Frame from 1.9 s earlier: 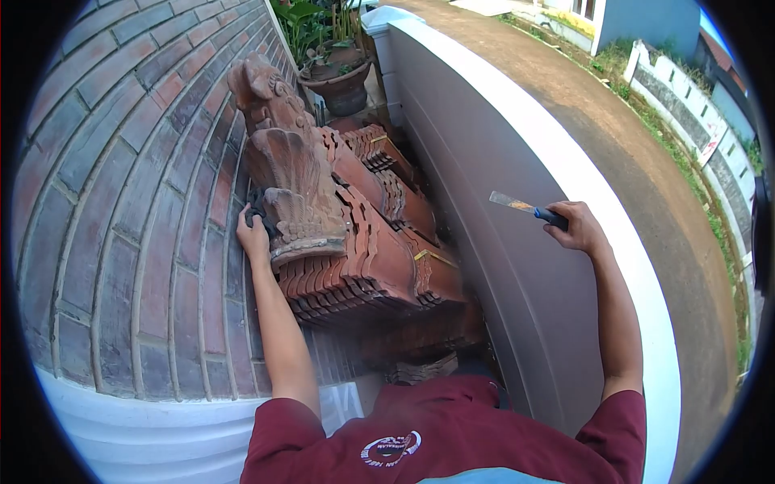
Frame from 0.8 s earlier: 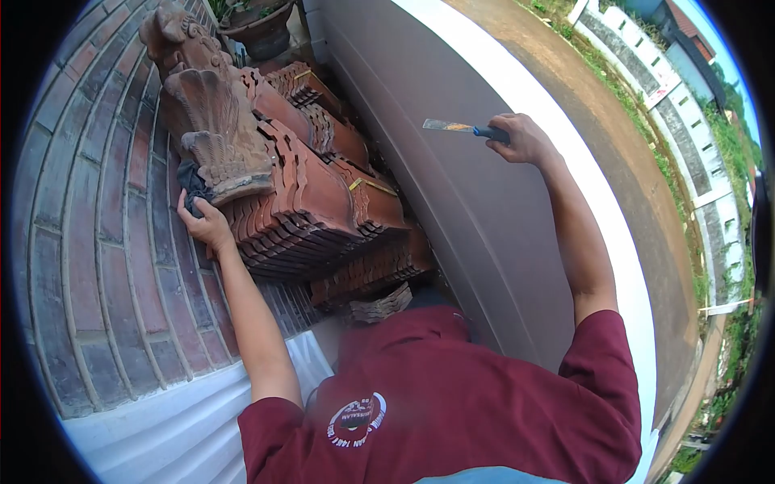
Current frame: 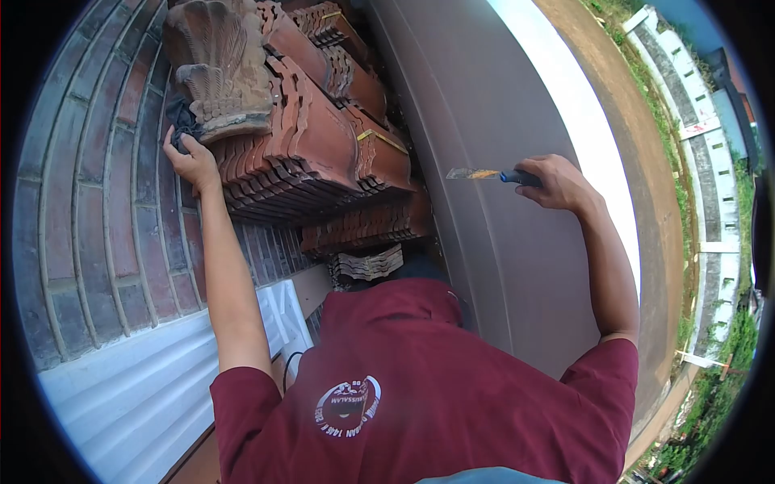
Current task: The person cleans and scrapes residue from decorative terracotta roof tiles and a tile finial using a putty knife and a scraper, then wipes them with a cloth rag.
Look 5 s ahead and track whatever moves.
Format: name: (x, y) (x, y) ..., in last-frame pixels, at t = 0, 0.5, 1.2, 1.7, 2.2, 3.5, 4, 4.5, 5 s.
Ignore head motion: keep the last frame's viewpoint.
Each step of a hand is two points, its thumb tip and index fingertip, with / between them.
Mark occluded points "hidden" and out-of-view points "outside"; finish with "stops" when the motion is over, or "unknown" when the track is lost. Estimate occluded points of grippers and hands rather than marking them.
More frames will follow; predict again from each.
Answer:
putty knife with blue and black handle: (496, 175) (498, 192) stops
dark grey cloth rag: (183, 122) (183, 124) (181, 124) (180, 123) (181, 121) (218, 116) (210, 167) (274, 142) (270, 135)
left hand: (182, 133)/(171, 127) (184, 133)/(172, 129) (182, 134)/(172, 131) (182, 136)/(171, 131) (182, 134)/(171, 128) (238, 135)/(235, 116) (202, 170)/(192, 168) (265, 140)/(257, 131) (276, 162)/(273, 143)
right hand: (526, 191)/(523, 176) (527, 205)/(527, 191) (523, 206)/(523, 191) (525, 206)/(525, 194) stops

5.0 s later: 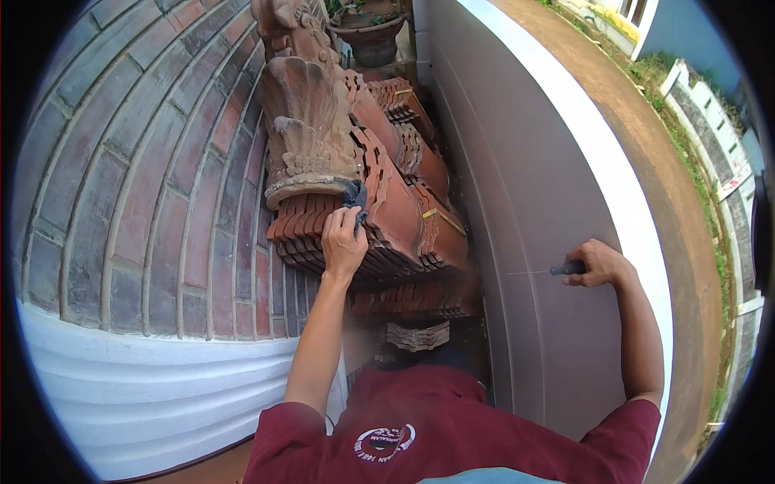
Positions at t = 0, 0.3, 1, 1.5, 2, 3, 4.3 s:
putty knife with blue and black handle: (553, 271) (553, 271) (557, 271) (555, 272) (553, 272) (549, 276) (531, 293)
dark grey cloth rag: (355, 200) (294, 213) (286, 227) (336, 239) (397, 232) (416, 336) (402, 402)
left hand: (356, 225)/(356, 207) (309, 228)/(304, 210) (293, 230)/(280, 217) (352, 264)/(353, 247) (388, 229)/(385, 228) (401, 326)/(406, 323) (386, 398)/(393, 393)
right hand: (572, 283)/(575, 274) (572, 283)/(575, 273) (570, 284)/(572, 272) (567, 285)/(570, 272) (565, 286)/(570, 271) (562, 286)/(566, 271) (550, 297)/(555, 289)

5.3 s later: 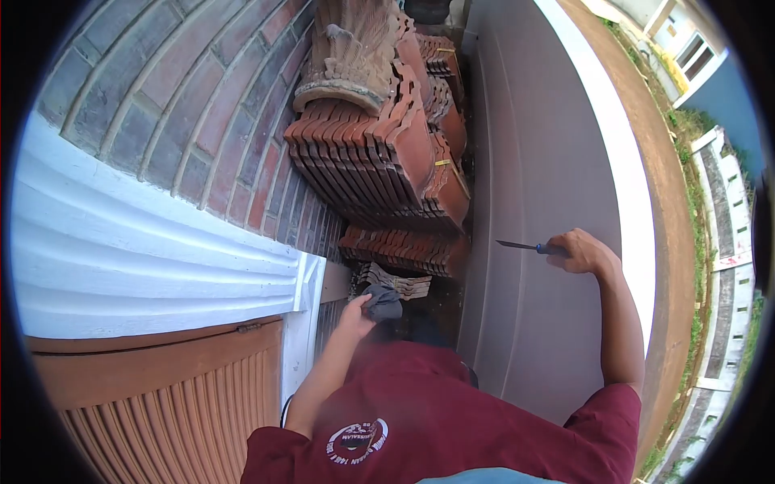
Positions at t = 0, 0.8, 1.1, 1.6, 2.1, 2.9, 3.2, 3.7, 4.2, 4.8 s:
putty knife with blue and black handle: (536, 248) (530, 254) (536, 249) (539, 244) (542, 243) (521, 265) (508, 261) (377, 318) (362, 326) hidden
dark grey cloth rag: (383, 302) (402, 301) (408, 297) (411, 294) (412, 295) (388, 335) (383, 337) (342, 347) (370, 339) hidden
left hand: (369, 294)/(376, 291) (393, 292)/(395, 289) (400, 289)/(401, 286) (403, 288)/(402, 284) (405, 288)/(406, 286) (381, 334)/(378, 330) (374, 334)/(375, 327) (340, 356)/(339, 341) (340, 364)/(339, 357) (381, 419)/(394, 415)
right hand: (555, 258)/(556, 254) (551, 267)/(555, 264) (558, 261)/(559, 262) (562, 257)/(558, 256) (563, 250)/(562, 253) (540, 267)/(537, 263) (528, 271)/(531, 267) (366, 333)/(365, 323) (364, 335)/(365, 327) (415, 295)/(405, 287)

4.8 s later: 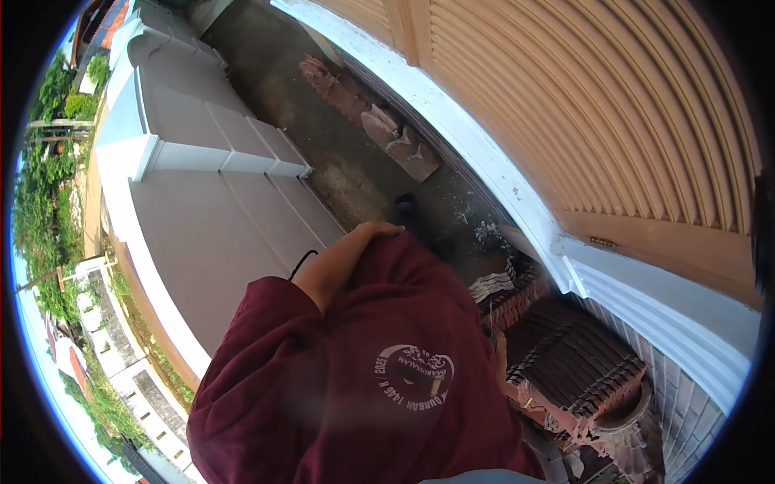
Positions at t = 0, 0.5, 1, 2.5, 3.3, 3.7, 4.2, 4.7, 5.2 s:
putty knife with blue and black handle: hidden hidden hidden (332, 164) (365, 128) (370, 123) (367, 122) (357, 162) (339, 171)
dark grey cloth rag: hidden hidden hidden (345, 163) (372, 131) (374, 125) (375, 127) (367, 170) (349, 181)
left hand: (407, 228)/(396, 232) (377, 169)/(370, 177) (384, 186)/(384, 194) (338, 155)/(343, 154) (368, 119)/(370, 126) (370, 108)/(376, 118) (371, 110)/(377, 118) (364, 155)/(366, 164) (347, 163)/(350, 172)
right hand: (481, 334)/(490, 325) (493, 312)/(502, 308) (488, 253)/(499, 249) (385, 165)/(399, 159) (406, 142)/(411, 144) (406, 142)/(407, 143) (408, 144)/(411, 144) (404, 164)/(409, 167) (433, 197)/(434, 198)

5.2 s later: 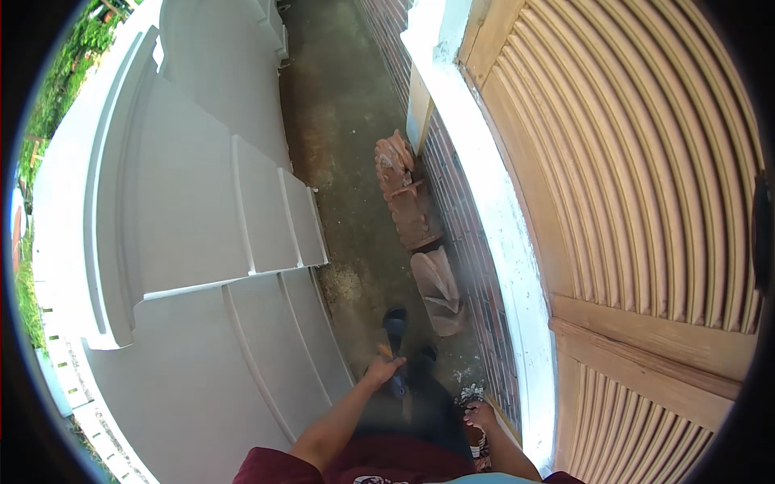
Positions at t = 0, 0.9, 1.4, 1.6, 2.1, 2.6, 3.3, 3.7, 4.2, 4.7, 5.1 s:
putty knife with blue and black handle: (389, 361) (358, 350) (331, 291) (311, 279) (307, 237) (299, 143) (288, 53) (287, 1) outside outside outside
dark grey cloth rag: (397, 381) hidden hidden hidden (336, 266) (331, 168) hidden hidden hidden hidden hidden
left hand: (404, 361)/(399, 364) (382, 367)/(373, 366) (353, 313)/(344, 316) (332, 295)/(325, 301) (323, 229)/(322, 240) (318, 138)/(310, 154) (302, 48)/(292, 62) outside/(293, 4) outside outside outside
right hand: (467, 413)/(466, 408) (486, 387)/(485, 374) (545, 279)/(518, 282) (530, 272)/(516, 280) (509, 281)/(513, 287) (489, 229)/(489, 247) (396, 57)/(398, 70) (374, 18)/(375, 30) (376, 3)/(376, 14) (355, 24)/(349, 36) outside/(299, 17)

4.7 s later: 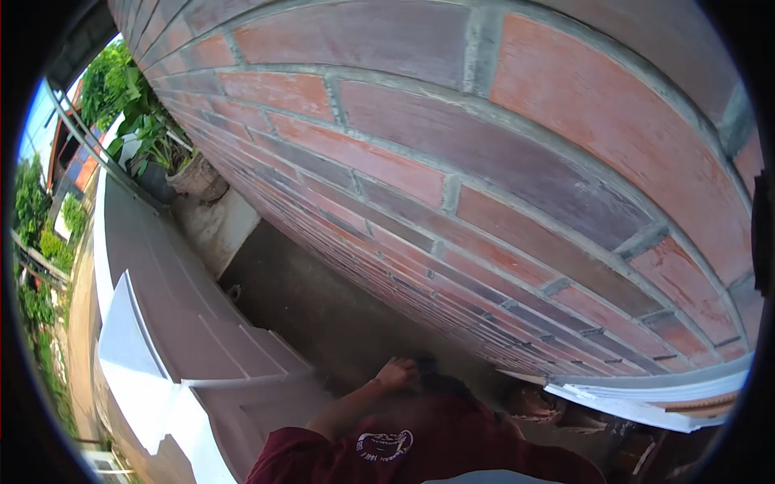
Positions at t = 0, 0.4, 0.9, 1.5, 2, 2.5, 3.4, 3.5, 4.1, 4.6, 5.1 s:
putty knife with blue and black handle: (419, 398) (421, 380) (491, 434) (506, 465) outside (564, 475) outside outside outside outside outside
dark grey cloth rag: hidden hidden (473, 446) (494, 473) outside (553, 482) outside outside outside outside outside
left hand: (416, 381)/(417, 373) (420, 389)/(422, 385) (487, 449)/(489, 444) (494, 477)/(499, 465) (536, 467)/(525, 473) (533, 483)/outside (489, 463)/(498, 443) (491, 459)/(500, 438) (535, 427)/(552, 407) (537, 419)/(547, 408) (534, 419)/(544, 408)
right hand: (492, 401)/(491, 409) (447, 426)/(439, 435) (460, 456)/(481, 448) (491, 470)/(500, 469) outside (555, 474)/(557, 483) outside outside outside outside outside

